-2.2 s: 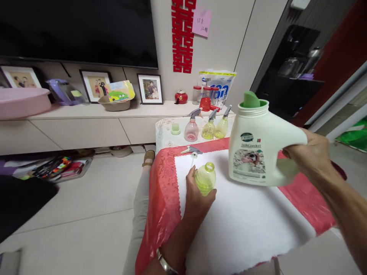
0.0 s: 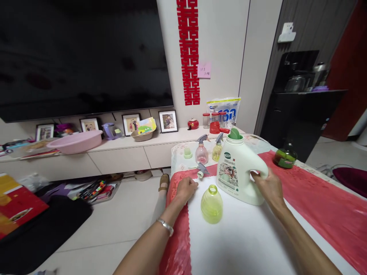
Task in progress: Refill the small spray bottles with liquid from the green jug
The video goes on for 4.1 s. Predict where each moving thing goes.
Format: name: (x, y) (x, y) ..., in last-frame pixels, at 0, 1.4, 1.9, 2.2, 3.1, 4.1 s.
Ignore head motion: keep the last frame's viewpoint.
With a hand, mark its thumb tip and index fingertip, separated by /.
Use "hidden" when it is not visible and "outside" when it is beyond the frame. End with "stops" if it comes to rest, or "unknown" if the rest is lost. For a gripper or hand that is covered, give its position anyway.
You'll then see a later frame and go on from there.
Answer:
pale green detergent jug: (240, 171) (231, 166) stops
yellow-green spray bottle body: (212, 205) (215, 200) (225, 212) stops
grey and green spray head: (201, 170) hidden hidden hidden (229, 186) (231, 186)
left hand: (199, 180)/(197, 183) (224, 216)/(207, 185) (232, 232)/(218, 200) (232, 233)/(218, 200) (238, 237)/(219, 198) (236, 236)/(220, 199)

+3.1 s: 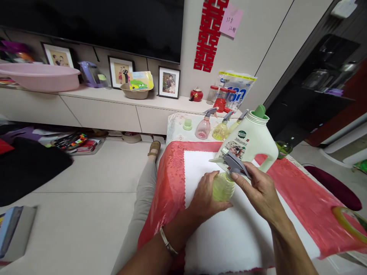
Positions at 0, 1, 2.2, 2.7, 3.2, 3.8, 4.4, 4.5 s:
grey and green spray head: (235, 164) (237, 164) (239, 168) (240, 168) (240, 168) (241, 171) (238, 172) (237, 172)
right hand: (233, 173)/(232, 168) (234, 181)/(229, 167) (234, 181)/(227, 172) (234, 180)/(231, 168) (242, 171)/(230, 158) (235, 177)/(232, 162) (233, 179)/(233, 157) (231, 179)/(233, 156)

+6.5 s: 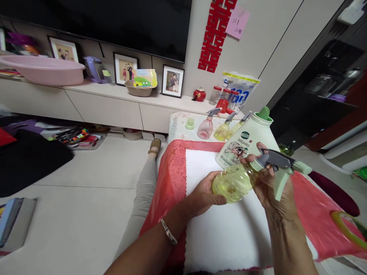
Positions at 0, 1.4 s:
grey and green spray head: (278, 162) (269, 156)
right hand: (263, 165)/(262, 143) (230, 185)/(240, 157)

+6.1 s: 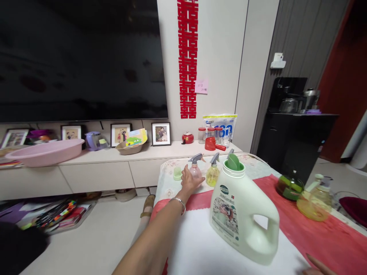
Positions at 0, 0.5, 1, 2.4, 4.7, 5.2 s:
pink spray bottle body: (195, 175) (191, 178) (192, 241) outside hidden outside
grey and pink spray head: (196, 159) (192, 159) (189, 196) (228, 270) outside outside
left hand: (203, 179)/(188, 165) (195, 173)/(190, 170) (197, 244)/(191, 216) outside unknown

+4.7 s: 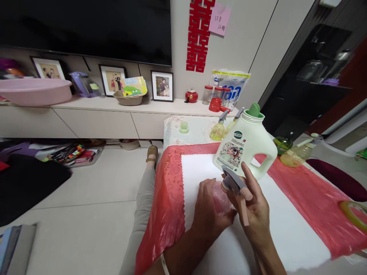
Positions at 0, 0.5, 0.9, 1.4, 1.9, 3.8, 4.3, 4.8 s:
pale green detergent jug: (245, 145) (245, 145) (245, 145) (245, 145) (245, 145) (270, 152) hidden hidden
pink spray bottle body: hidden (222, 199) (223, 198) (205, 187) (201, 186) (208, 182) stops
grey and pink spray head: (235, 184) (255, 183) (346, 167) (262, 176) (222, 191) (224, 194) stops
right hand: (233, 188)/(243, 164) (235, 188)/(250, 164) (311, 162)/(340, 148) (254, 182)/(255, 171) (233, 194)/(226, 190) (291, 155)/(297, 153) unknown

